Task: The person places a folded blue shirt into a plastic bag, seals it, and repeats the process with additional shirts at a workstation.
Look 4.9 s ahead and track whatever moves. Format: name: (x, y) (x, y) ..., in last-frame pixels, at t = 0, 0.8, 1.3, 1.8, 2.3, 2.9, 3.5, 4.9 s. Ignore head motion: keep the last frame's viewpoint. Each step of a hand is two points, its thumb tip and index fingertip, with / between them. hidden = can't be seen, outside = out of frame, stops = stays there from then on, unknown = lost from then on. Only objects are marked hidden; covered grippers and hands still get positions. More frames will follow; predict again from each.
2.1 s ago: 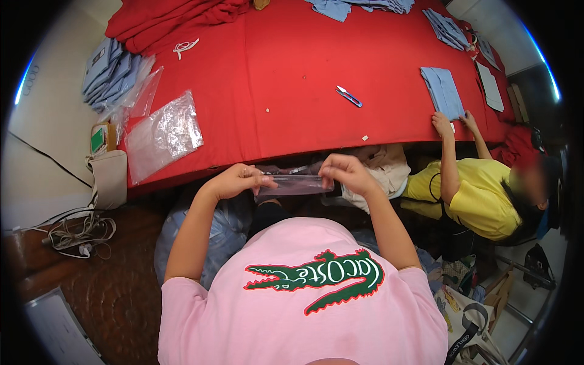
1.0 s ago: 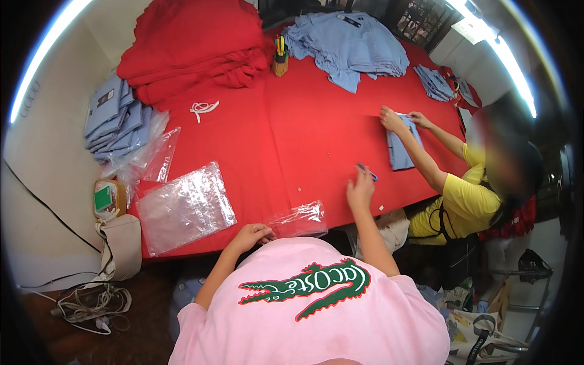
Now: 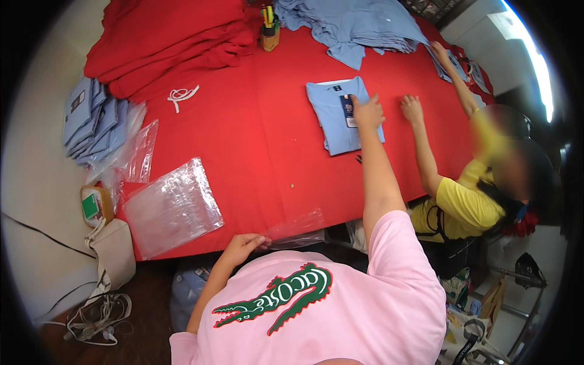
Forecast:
clear plastic bag: (296, 230) (287, 251) (285, 254) (300, 235) (291, 252) (288, 243) stops
folded blue shirt with hang tags: (344, 116) (282, 189) stops
blue thread snips: (360, 159) (360, 159) (360, 159) (360, 159) (365, 166) (304, 214) (301, 225) (296, 229)
left hand: (262, 238)/(268, 241) (272, 257)/(272, 256) (265, 251)/(265, 258) (273, 239)/(276, 236) (269, 240)/(271, 247) (285, 227)/(285, 221) (282, 222)/(280, 220) (283, 226)/(282, 224)
right hand: (353, 97)/(372, 96) (304, 196)/(320, 173) (317, 259)/(315, 257) (331, 222)/(329, 218) (363, 170)/(367, 162) (299, 222)/(302, 211) (298, 230)/(303, 223) (296, 233)/(300, 227)

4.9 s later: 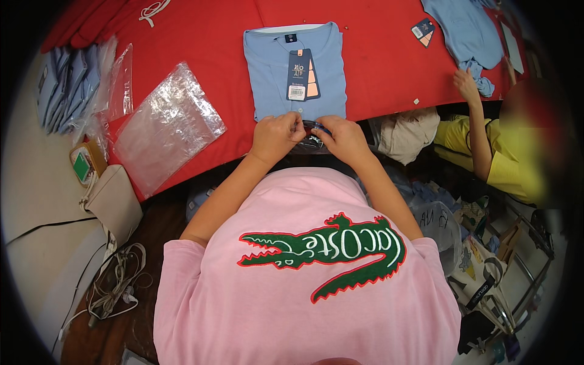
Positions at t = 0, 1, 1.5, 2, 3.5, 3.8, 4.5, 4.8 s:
clear plastic bag: (310, 145) (296, 132) (296, 122) (302, 119) (297, 115) (295, 114) (294, 104) (297, 102)
blue thread snips: (315, 126) (330, 28) (318, 76) hidden (327, 60) (322, 51) (297, 45) (290, 47)
left hand: (299, 122)/(297, 121) (287, 101)/(283, 93) (294, 82)/(290, 66) (303, 77)/(293, 74) (287, 76)/(283, 70) (282, 75)/(278, 67) (281, 68)/(277, 64) (283, 63)/(282, 59)
right hand: (315, 131)/(320, 123) (316, 40)/(318, 47) (307, 78)/(312, 77) (332, 56)/(334, 56) (324, 68)/(325, 67) (324, 63)/(319, 61) (304, 60)/(302, 49) (297, 61)/(292, 54)

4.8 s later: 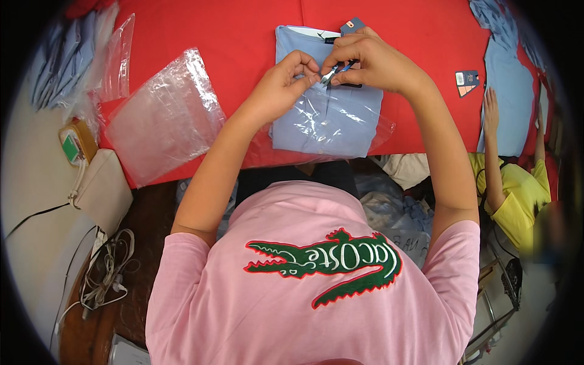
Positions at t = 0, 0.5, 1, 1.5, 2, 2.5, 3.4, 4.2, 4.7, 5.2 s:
clear plastic bag: (321, 126) (322, 126) (324, 127) (324, 126) (325, 126) (325, 128) (313, 137) (317, 139) (318, 139) (324, 148)
blue thread snips: (336, 70) (338, 68) (340, 69) (335, 70) (335, 69) (337, 69) (337, 103) (340, 105) (332, 99) (428, 83)
left hand: (317, 77)/(316, 69) (319, 79)/(318, 70) (320, 80)/(318, 70) (320, 80)/(318, 69) (321, 81)/(319, 70) (320, 81)/(319, 70) (316, 92)/(309, 72) (315, 96)/(315, 91) (314, 97)/(315, 92) (319, 128)/(321, 109)
right hand: (335, 81)/(331, 70) (334, 85)/(328, 77) (335, 83)/(330, 75) (335, 86)/(328, 77) (337, 86)/(329, 78) (337, 80)/(327, 73) (326, 105)/(338, 106) (331, 104)/(336, 111) (330, 101)/(334, 108) (422, 78)/(427, 79)

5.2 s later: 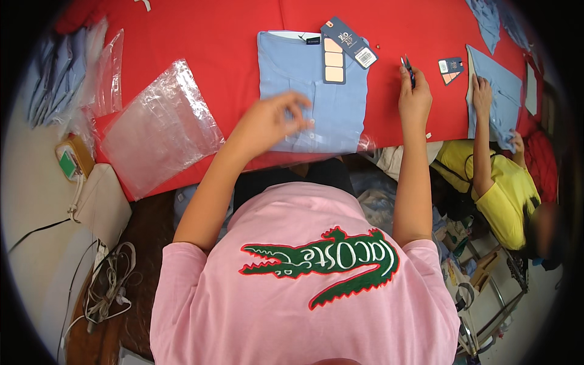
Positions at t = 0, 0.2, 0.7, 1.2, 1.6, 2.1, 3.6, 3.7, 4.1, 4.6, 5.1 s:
clear plastic bag: (312, 146) (314, 175) (312, 160) (312, 159) (314, 162) (320, 134) (325, 136) (325, 136) (323, 137) (326, 137) (319, 151)
blue thread snips: (410, 73) (406, 80) (402, 82) (402, 82) (402, 79) (393, 86) (331, 93) (331, 93) (331, 92) (343, 91) (402, 87)
left hand: (305, 127)/(306, 108) (308, 175)/(315, 156) (293, 162)/(308, 122) (293, 158)/(309, 120) (300, 137)/(304, 115) (317, 91)/(308, 81) (316, 96)/(317, 94) (315, 96)/(317, 95) (316, 99)/(318, 97) (317, 98)/(319, 95) (307, 129)/(303, 118)
right hand: (403, 69)/(408, 69) (404, 73)/(411, 68) (338, 91)/(325, 77) (325, 86)/(325, 80) (390, 80)/(400, 68) (395, 83)/(387, 78) (333, 100)/(332, 105) (332, 100)/(331, 106) (332, 101)/(331, 107) (348, 91)/(342, 103) (396, 76)/(407, 70)

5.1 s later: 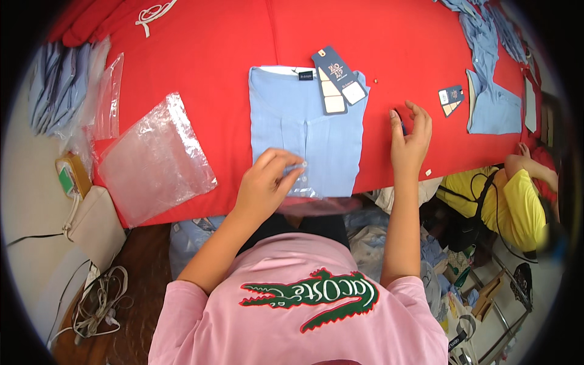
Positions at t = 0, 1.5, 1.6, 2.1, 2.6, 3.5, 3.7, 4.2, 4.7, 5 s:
clear plastic bag: (312, 196) (302, 150) (305, 148) (308, 147) (297, 150) (280, 230) (278, 232) (271, 235) (313, 254) (334, 269)
blue thread snips: (401, 125) hidden (398, 118) (356, 90) (311, 92) (414, 106) stops
left hand: (300, 173)/(296, 162) (293, 95)/(291, 90) (294, 88)/(292, 84) (292, 83)/(288, 81) (290, 85)/(286, 80) (264, 239)/(263, 228) (258, 253)/(258, 240) (248, 253)/(253, 245) (289, 254)/(295, 214) (320, 268)/(324, 237)
right hand: (395, 112)/(407, 106) (392, 98)/(401, 90) (404, 119)/(411, 110) (360, 94)/(353, 87) (308, 101)/(318, 95) (361, 67)/(374, 55) (321, 58)/(332, 40) (320, 140)/(322, 110) (321, 245)/(305, 242) (364, 245)/(353, 261)

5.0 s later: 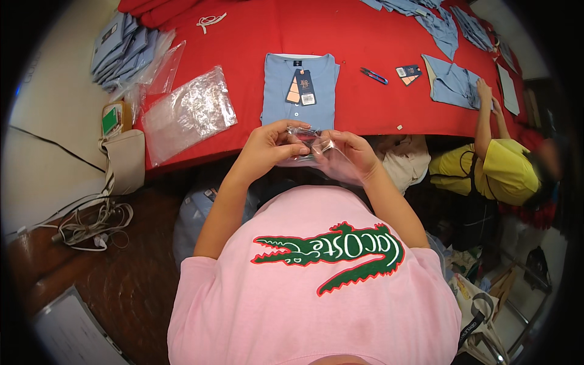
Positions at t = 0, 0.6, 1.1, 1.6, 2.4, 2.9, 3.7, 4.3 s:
clear plastic bag: (315, 155) (302, 171) (301, 146) (306, 145) (310, 133) (314, 159) (299, 153) (299, 137)
folded blue shirt with hang tags: (300, 93) (300, 93) (300, 93) (300, 93) (301, 92) (300, 112) (298, 108) (300, 106)
left hand: (303, 149)/(306, 128) (282, 161)/(285, 163) (270, 133)/(273, 146) (273, 130)/(279, 134) (278, 124)/(273, 124) (284, 161)/(281, 158) (259, 144)/(257, 146) (261, 111)/(258, 111)
right hand: (334, 130)/(328, 144) (338, 176)/(337, 171) (332, 140)/(332, 142) (334, 131)/(333, 130) (336, 115)/(334, 119) (341, 131)/(344, 129) (328, 124)/(330, 122) (333, 108)/(333, 110)

